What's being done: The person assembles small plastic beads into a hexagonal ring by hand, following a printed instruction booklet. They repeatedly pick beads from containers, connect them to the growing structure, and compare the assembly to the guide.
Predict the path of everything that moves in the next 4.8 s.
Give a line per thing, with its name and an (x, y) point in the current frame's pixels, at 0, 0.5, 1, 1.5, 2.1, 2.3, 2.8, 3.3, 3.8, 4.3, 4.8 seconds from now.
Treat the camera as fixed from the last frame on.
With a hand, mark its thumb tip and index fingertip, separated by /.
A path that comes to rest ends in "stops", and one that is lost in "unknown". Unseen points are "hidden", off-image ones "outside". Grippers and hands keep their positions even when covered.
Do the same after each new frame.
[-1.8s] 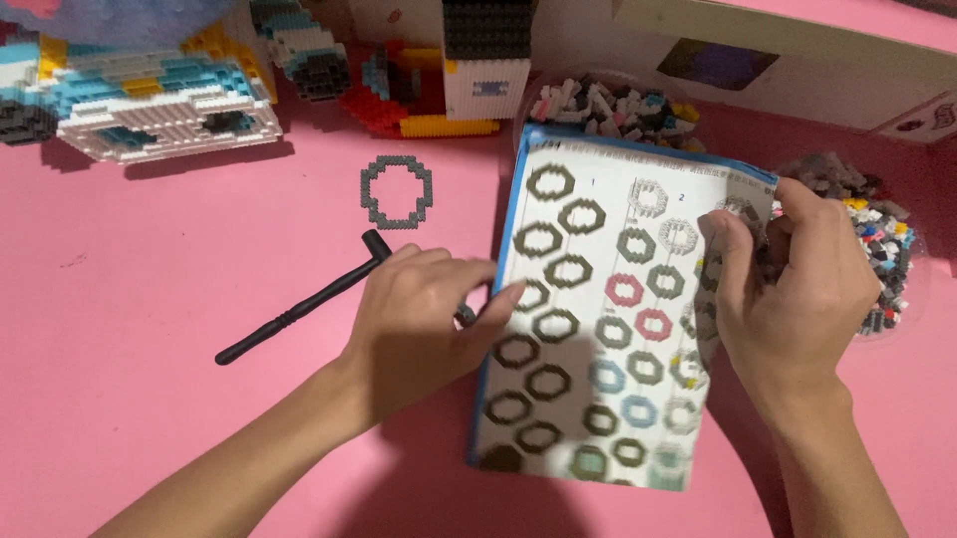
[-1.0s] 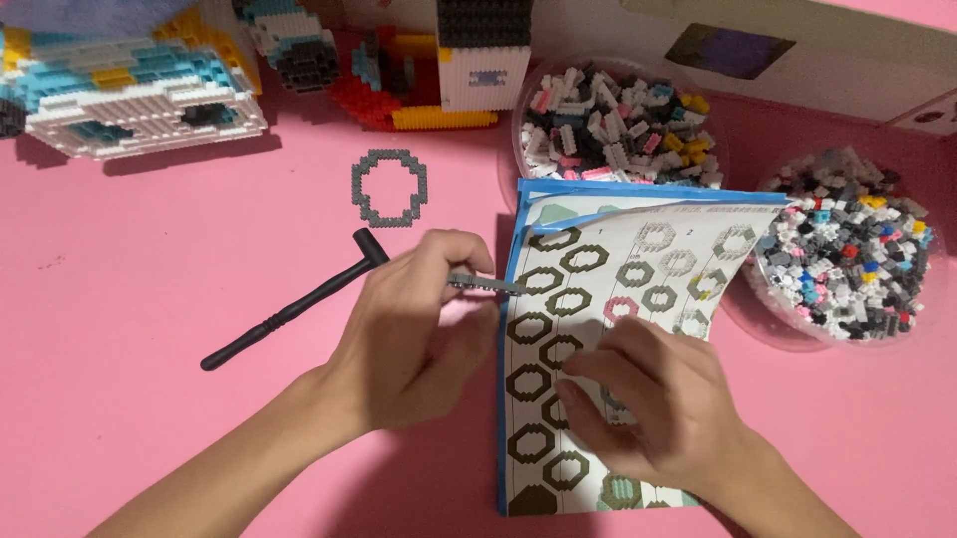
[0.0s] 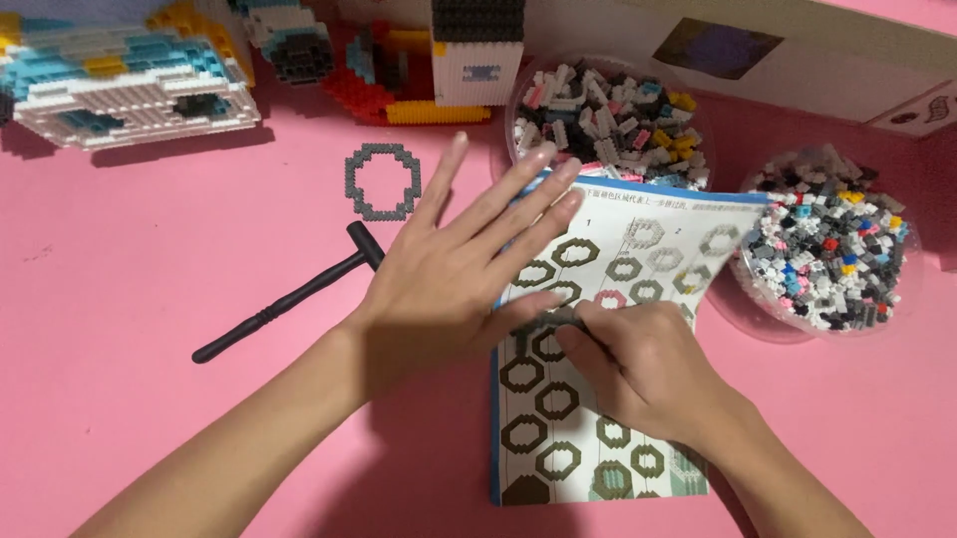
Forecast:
instruction booklet with blue edge: (606, 341) (595, 311) (601, 308) (600, 314) (606, 308) (604, 304) stops
partial gray bead ring: (550, 320) (557, 308) (549, 297) (556, 299) (554, 301) (548, 307) (548, 304) stops
left hand: (569, 300)/(582, 191) (565, 266)/(557, 156) (568, 271)/(562, 165) (546, 265)/(563, 248) (559, 315)/(551, 177) (549, 292)/(551, 176) (555, 290)/(557, 171) (549, 289)/(560, 177) (557, 288)/(557, 179) (548, 287)/(558, 177) (548, 280)/(560, 179)
right hand: (566, 331)/(571, 352) (577, 326)/(623, 357) (570, 310)/(600, 321) (555, 312)/(593, 323) (553, 327)/(568, 319) (564, 330)/(568, 318) (559, 331)/(564, 309) (559, 332)/(564, 314) (561, 331)/(561, 314) (613, 316)/(577, 284) (574, 334)/(575, 312)

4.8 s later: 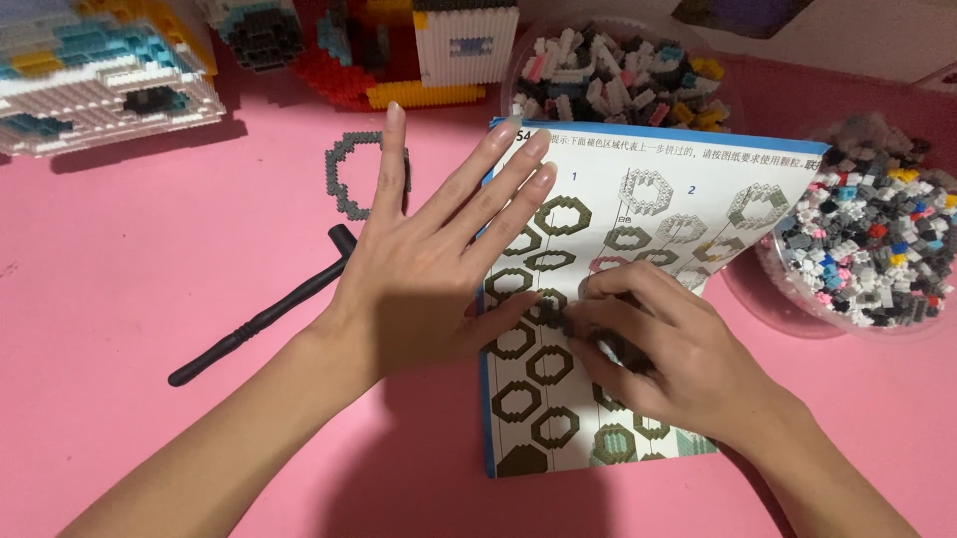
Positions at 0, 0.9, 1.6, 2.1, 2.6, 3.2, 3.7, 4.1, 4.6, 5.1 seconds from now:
partial gray bead ring: (549, 312) (543, 312) (531, 314) (519, 321) stops
left hand: (543, 280)/(554, 166) (539, 287)/(551, 166) (546, 285)/(553, 170) (545, 273)/(552, 167) (537, 275)/(554, 167) (540, 272)/(552, 167) (518, 247)/(554, 171) (515, 250)/(555, 171) (527, 257)/(554, 168) (545, 253)/(540, 158)
right hand: (572, 339)/(573, 316) (566, 348)/(574, 322) (563, 352)/(567, 326) (574, 348)/(565, 332) (566, 363)/(556, 325) (564, 353)/(570, 313) (562, 345)/(570, 320) (564, 343)/(569, 320) (569, 343)/(573, 321) (645, 302)/(678, 329)

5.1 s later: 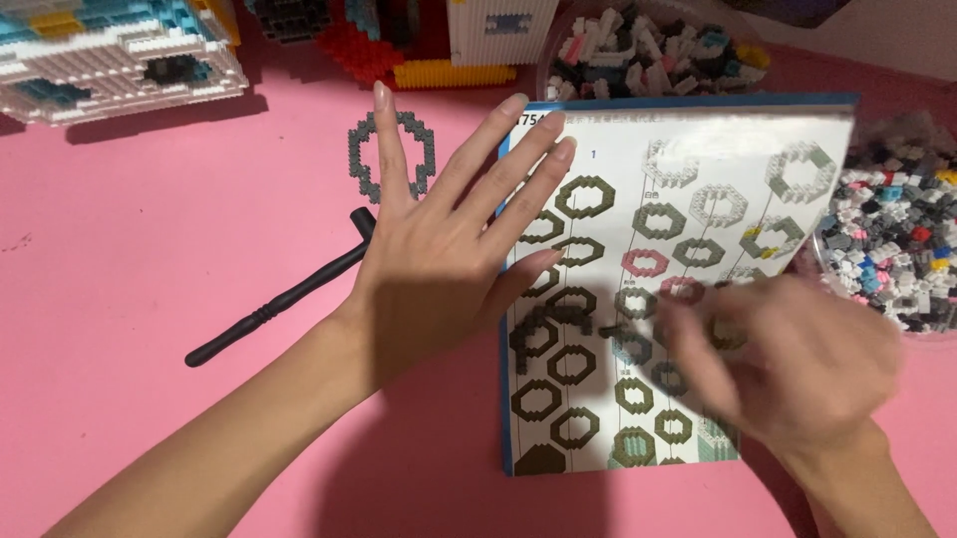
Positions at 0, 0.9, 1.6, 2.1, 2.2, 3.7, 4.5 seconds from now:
instruction booklet with blue edge: (646, 287) (632, 280) (666, 244) (653, 255) (652, 258) (654, 262) (644, 277)
partial gray bead ring: (549, 317) (576, 348) (594, 368) (642, 306) (651, 302) (644, 299) (559, 359)
left hand: (569, 241)/(571, 141) (531, 191)/(521, 109) (522, 208)/(480, 270) (512, 229)/(508, 289) (509, 245)/(502, 295) (508, 208)/(498, 132) (489, 188)/(489, 191)
right hand: (671, 295)/(703, 324) (601, 335)/(590, 307) (613, 365)/(611, 321) (654, 298)/(660, 274) (666, 291)/(669, 264) (666, 289)/(672, 267) (585, 375)/(596, 338)

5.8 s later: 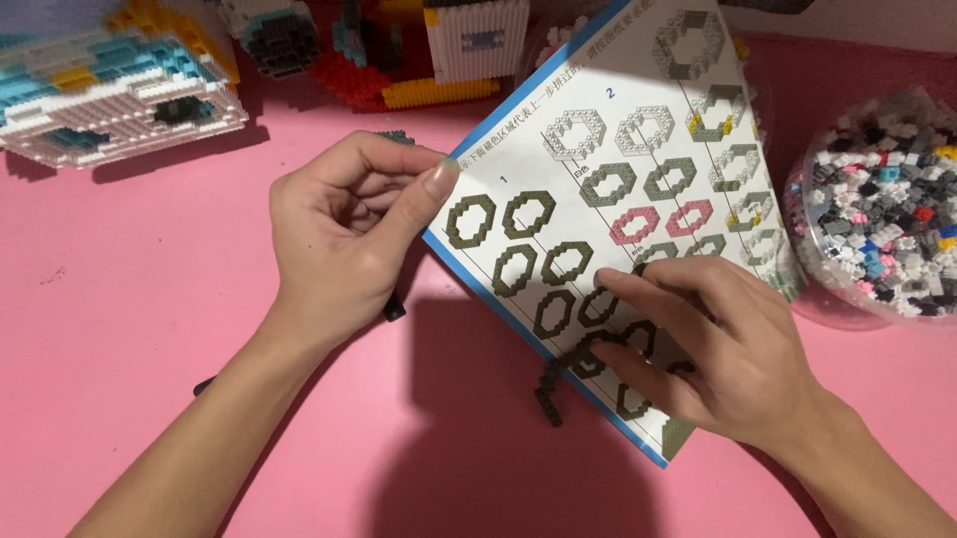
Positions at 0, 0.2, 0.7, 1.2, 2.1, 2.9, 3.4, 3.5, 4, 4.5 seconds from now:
instruction booklet with blue edge: (636, 232) (637, 231) (636, 233) (631, 229) (612, 265) (594, 287) (596, 292) (593, 295) (577, 331) (571, 343)
left hand: (448, 178)/(443, 167) (449, 175)/(444, 169) (452, 177)/(447, 170) (446, 172)/(441, 167) (370, 130)/(382, 142) (543, 338)/(563, 311) (479, 240)/(424, 134) (477, 253)/(412, 128) (446, 278)/(459, 195) (440, 276)/(446, 234)
right hand: (603, 341)/(611, 277) (601, 342)/(614, 274) (600, 339)/(614, 274) (618, 325)/(617, 281) (641, 306)/(616, 298) outside (836, 136)/(836, 133) (890, 82)/(884, 104) (722, 83)/(689, 72) (676, 85)/(654, 81)

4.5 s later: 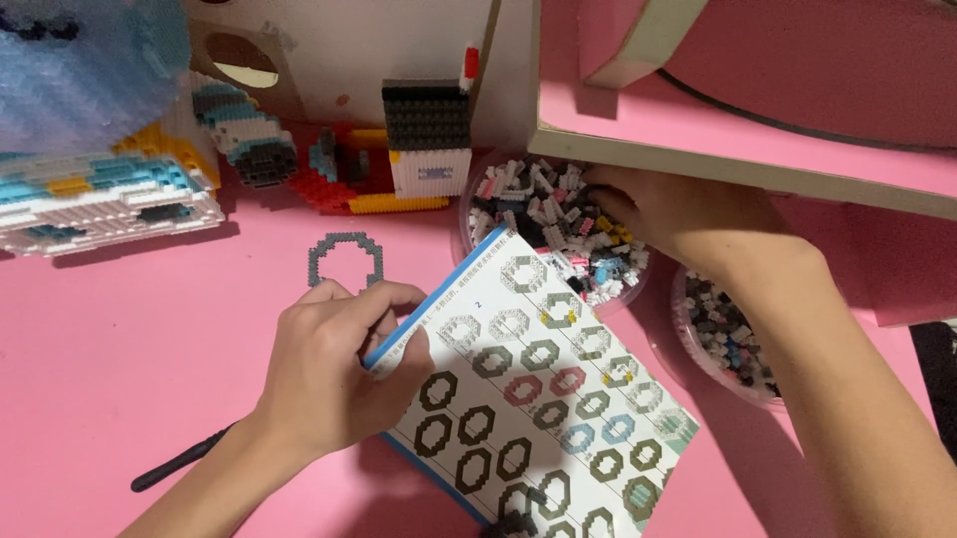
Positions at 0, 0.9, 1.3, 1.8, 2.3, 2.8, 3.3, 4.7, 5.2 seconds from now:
small gray bead piece: hidden (501, 369) (443, 331) (440, 318) (510, 389) (520, 370) (521, 358) (530, 359) (531, 362)
small gray bead piece: hidden hidden hidden hidden (555, 384) (543, 371) (541, 359) stops
left hand: (415, 345)/(423, 309) (500, 412)/(492, 365) (452, 357)/(449, 330) (455, 337)/(451, 305) (516, 402)/(527, 390) (520, 389)/(530, 358) (521, 384)/(530, 341) (518, 355)/(527, 347) (519, 356)/(528, 346)
right hand: (600, 200)/(585, 195) (495, 404)/(480, 379) (516, 215)/(502, 207) (493, 211)/(498, 188) (558, 417)/(567, 402) (557, 382)/(554, 356) (555, 375)/(551, 351) (561, 366)/(556, 354) (558, 367)/(550, 353)

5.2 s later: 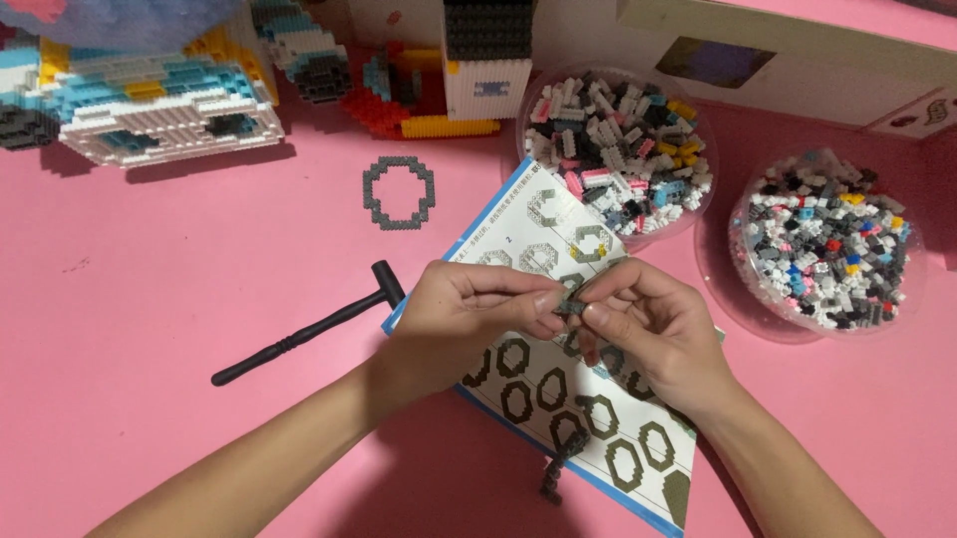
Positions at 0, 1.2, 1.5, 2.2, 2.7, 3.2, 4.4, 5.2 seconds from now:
partial gray bead ring: (562, 456) (562, 456) (562, 456) (526, 464) (523, 400) (497, 331) (487, 327) (495, 329)
small gray bead piece: (562, 306) (559, 311) (559, 311) (580, 300) (590, 303) (578, 288) (558, 303) (542, 305)
small gray bead piece: (576, 308) (568, 312) (566, 312) (600, 306) (610, 308) (589, 296) (567, 313) (556, 310)
left hand: (551, 299)/(559, 291) (547, 301)/(554, 291) (548, 303)/(556, 292) (544, 468)/(529, 391) (547, 416)/(540, 396) (523, 286)/(561, 269) (529, 279)/(542, 285) (534, 285)/(537, 279)
right hand: (589, 313)/(582, 299) (585, 320)/(582, 313) (579, 318)/(576, 308) (580, 314)/(580, 293) (592, 315)/(597, 296) (595, 307)/(582, 270) (571, 327)/(554, 292) (560, 327)/(551, 291)

